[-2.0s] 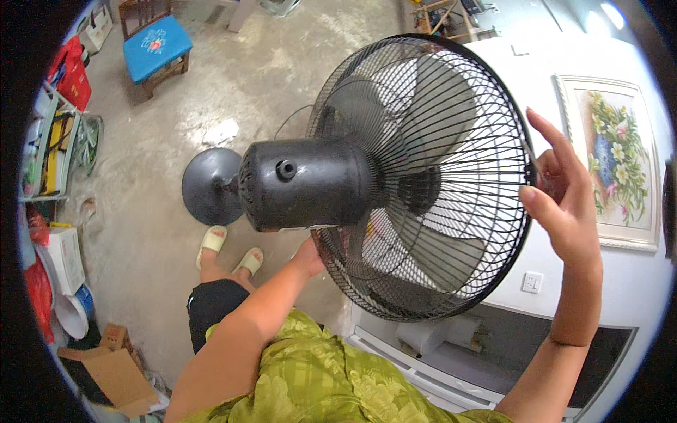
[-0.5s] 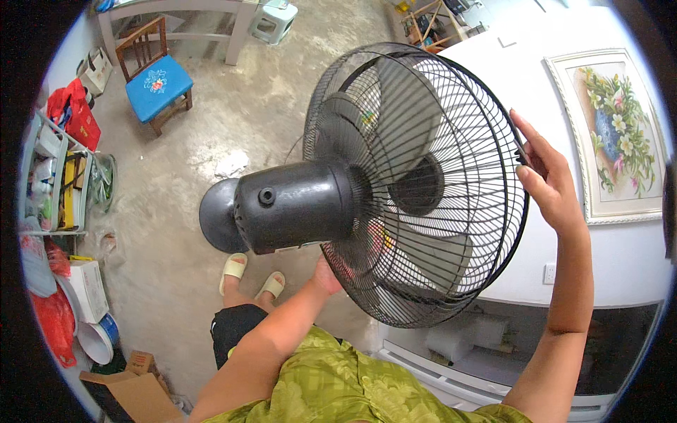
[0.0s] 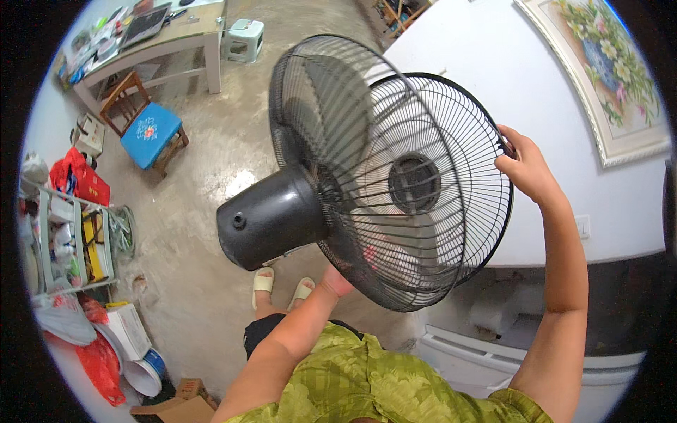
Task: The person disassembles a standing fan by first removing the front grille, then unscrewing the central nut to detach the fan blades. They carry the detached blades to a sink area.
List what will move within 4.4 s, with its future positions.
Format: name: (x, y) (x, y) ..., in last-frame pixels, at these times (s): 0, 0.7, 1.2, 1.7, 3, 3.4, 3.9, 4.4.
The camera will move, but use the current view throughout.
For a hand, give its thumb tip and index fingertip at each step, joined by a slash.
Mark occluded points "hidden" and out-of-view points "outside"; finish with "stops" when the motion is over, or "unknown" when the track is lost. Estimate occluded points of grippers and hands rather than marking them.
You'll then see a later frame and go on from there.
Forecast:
round black wire front fan grille: (415, 183) (483, 250) (498, 266) (481, 275) (452, 248) (451, 239) (441, 234) (433, 231)
small thin screwdriver: hidden hidden (509, 290) (491, 291) (441, 247) (437, 247) (427, 245) (417, 238)
left hand: (344, 245)/(364, 240) (362, 284)/(357, 257) (374, 270)/(372, 252) (354, 275)/(344, 263) (350, 326)/(342, 321) (353, 329)/(345, 326) (354, 325)/(344, 322) (351, 336)/(343, 333)
right hand: (502, 162)/(496, 131) (507, 275)/(506, 259) (497, 301)/(496, 289) (479, 300)/(478, 294) (436, 255)/(443, 252) (434, 254)/(438, 253) (427, 253)/(430, 246) (418, 245)/(421, 242)

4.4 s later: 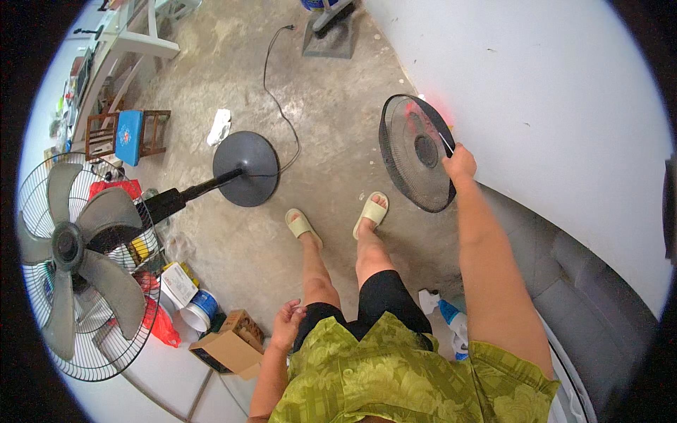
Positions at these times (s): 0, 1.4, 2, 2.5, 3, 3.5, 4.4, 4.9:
round black wire front fan grille: (424, 151) (324, 180) stops
gray five-blade fan propeller: (68, 245) (68, 245) (68, 245) (68, 245) (69, 250) (56, 272) (78, 246) (79, 248)
black blade retaining nut: (65, 244) (65, 244) (70, 236) (75, 229) (69, 242) (71, 243) (76, 239) (70, 247)
small thin screwdriver: (446, 145) (422, 203) (120, 200) hidden hidden hidden hidden hidden
left hand: (299, 309)/(299, 301) (245, 308)/(243, 293) (141, 386)/(101, 364) (111, 364)/(79, 365) (85, 344)/(63, 354) (106, 310)/(80, 306) (114, 248)/(113, 246) (100, 241)/(101, 234)
right hand: (448, 157)/(456, 152) (416, 216)/(423, 220) (120, 210)/(134, 209) (85, 214)/(99, 201) (86, 234)/(86, 215) (89, 237)/(86, 216) (87, 227)/(94, 212) (85, 234)/(89, 221)

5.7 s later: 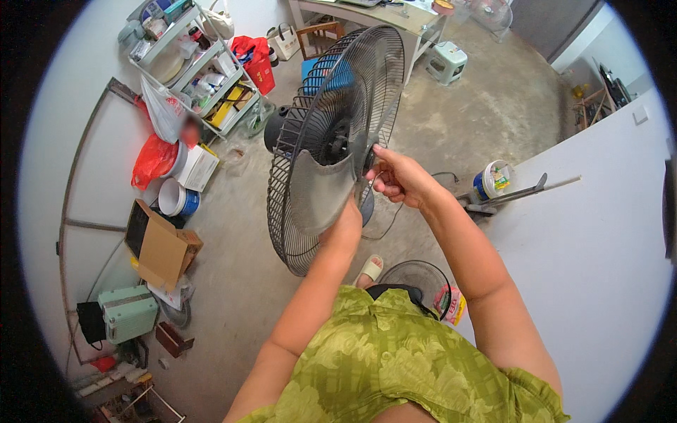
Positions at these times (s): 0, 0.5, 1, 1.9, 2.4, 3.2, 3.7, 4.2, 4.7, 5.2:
gray five-blade fan propeller: (362, 157) (358, 155) (357, 157) (364, 158) (363, 150) (358, 151) (349, 153) (356, 156) (366, 154) (364, 157)
small thin screwdriver: (371, 185) (370, 174) (371, 135) (408, 139) (377, 215) (330, 218) hidden hidden hidden hidden
left hand: (350, 188)/(343, 179) (345, 192)/(340, 184) (345, 190)/(340, 187) (348, 193)/(342, 184) (377, 239)/(364, 223) (351, 210)/(335, 206) (349, 185)/(347, 203) (359, 185)/(352, 195) (366, 181)/(356, 177) (365, 183)/(358, 179)
right hand: (376, 147)/(372, 177) (365, 154)/(370, 174) (360, 168)/(376, 174) (389, 152)/(393, 164) (373, 210)/(350, 211) (358, 149)/(364, 164) (350, 160)/(364, 170) (363, 169)/(376, 175) (372, 173)/(388, 176) (375, 174)/(389, 166)

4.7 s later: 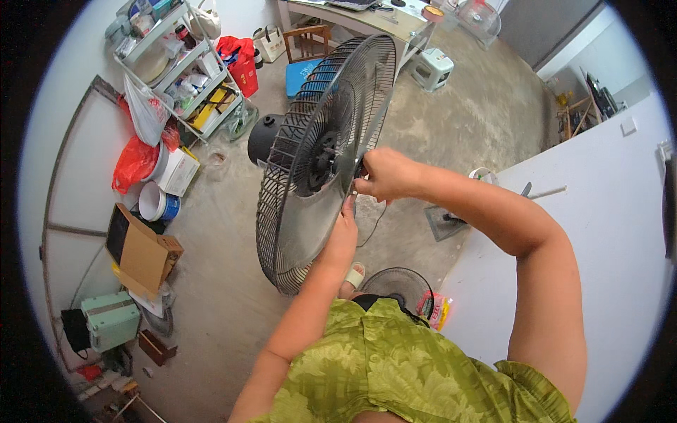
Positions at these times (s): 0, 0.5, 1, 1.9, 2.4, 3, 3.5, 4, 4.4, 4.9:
gray five-blade fan propeller: (353, 167) (351, 171) (354, 172) (352, 173) (355, 175) (349, 178) (350, 180) (344, 176) stops
black blade retaining nut: (362, 167) (362, 171) (365, 173) (363, 174) (366, 175) (363, 177) (364, 180) (350, 178) (343, 177) (341, 177)
left hand: (353, 195)/(342, 190) (351, 197)/(345, 192) (354, 196)/(345, 189) (350, 202)/(342, 194) (352, 202)/(340, 190) (352, 202)/(340, 187) (351, 202)/(339, 190) (341, 205)/(333, 194) (336, 204)/(325, 200) (336, 204)/(325, 199)
right hand: (359, 186)/(375, 189) (361, 188)/(376, 180) (359, 189)/(373, 181) (360, 186)/(372, 193) (362, 186)/(371, 197) (359, 185)/(367, 196) (358, 188)/(370, 198) (344, 195)/(360, 171) (332, 191)/(355, 177) (331, 185)/(353, 177)

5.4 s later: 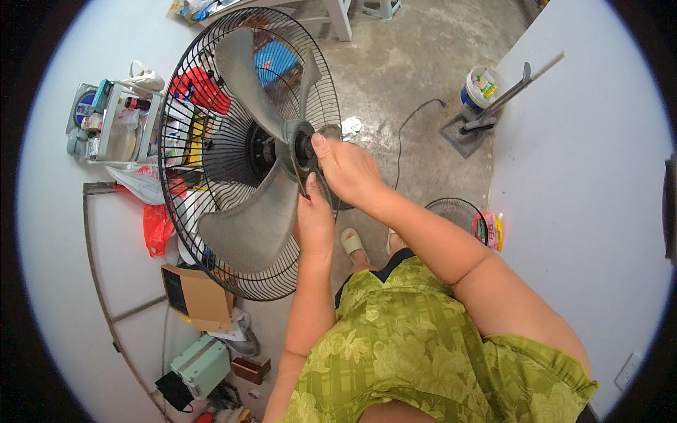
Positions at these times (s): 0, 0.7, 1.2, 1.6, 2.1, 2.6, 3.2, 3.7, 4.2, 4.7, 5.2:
gray five-blade fan propeller: (300, 147) (300, 144) (301, 141) (298, 142) (299, 142) (298, 142) (298, 140) (299, 141) (302, 142) (303, 142) (314, 140)
black blade retaining nut: (307, 146) (305, 143) (308, 139) (305, 140) (306, 140) (306, 140) (304, 139) (311, 140) (335, 159) (329, 164) (342, 164)
left hand: (313, 175)/(312, 174) (316, 177)/(311, 172) (316, 176)/(315, 176) (313, 173)/(321, 181) (311, 172)/(317, 179) (311, 172)/(319, 184) (311, 169)/(322, 185) (310, 168)/(322, 182) (313, 168)/(313, 171) (311, 170)/(315, 171) (326, 169)/(330, 173)
right hand: (313, 145)/(323, 157) (325, 132)/(333, 127) (314, 141)/(325, 143) (311, 147)/(320, 136) (311, 128)/(327, 151) (315, 142)/(322, 140) (307, 137)/(317, 135) (315, 135)/(319, 131) (327, 147)/(327, 156) (309, 143)/(314, 162) (316, 140)/(324, 160)

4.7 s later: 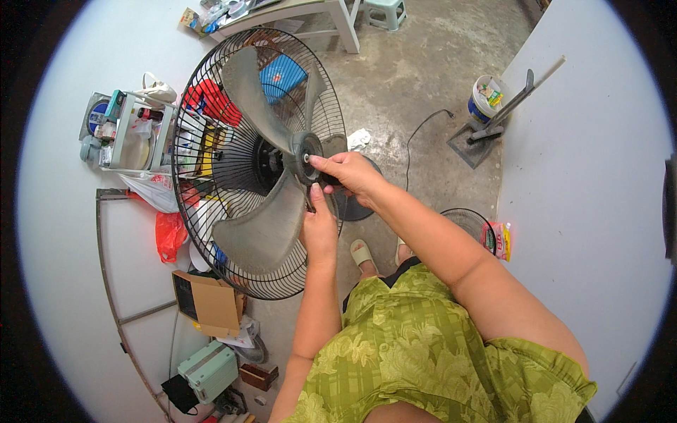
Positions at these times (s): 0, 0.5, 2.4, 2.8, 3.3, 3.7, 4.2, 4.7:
gray five-blade fan propeller: (307, 158) (317, 156) (480, 290) (472, 287) (450, 309) (445, 314) (442, 312) (430, 311)
black blade retaining nut: (332, 179) (345, 178) hidden hidden hidden (473, 347) (503, 368) hidden
left hand: (314, 184)/(319, 185) (328, 184)/(333, 187) (378, 316)/(380, 292) (395, 322)/(405, 297) (444, 318)/(447, 304) (441, 323)/(446, 313) (443, 321)/(447, 303) (429, 319)/(432, 302)
right hand: (312, 159)/(318, 176) (320, 156)/(328, 174) (480, 298)/(461, 289) (476, 294)/(481, 301) (456, 316)/(478, 319) (457, 348)/(471, 335) (495, 363)/(511, 347) unknown

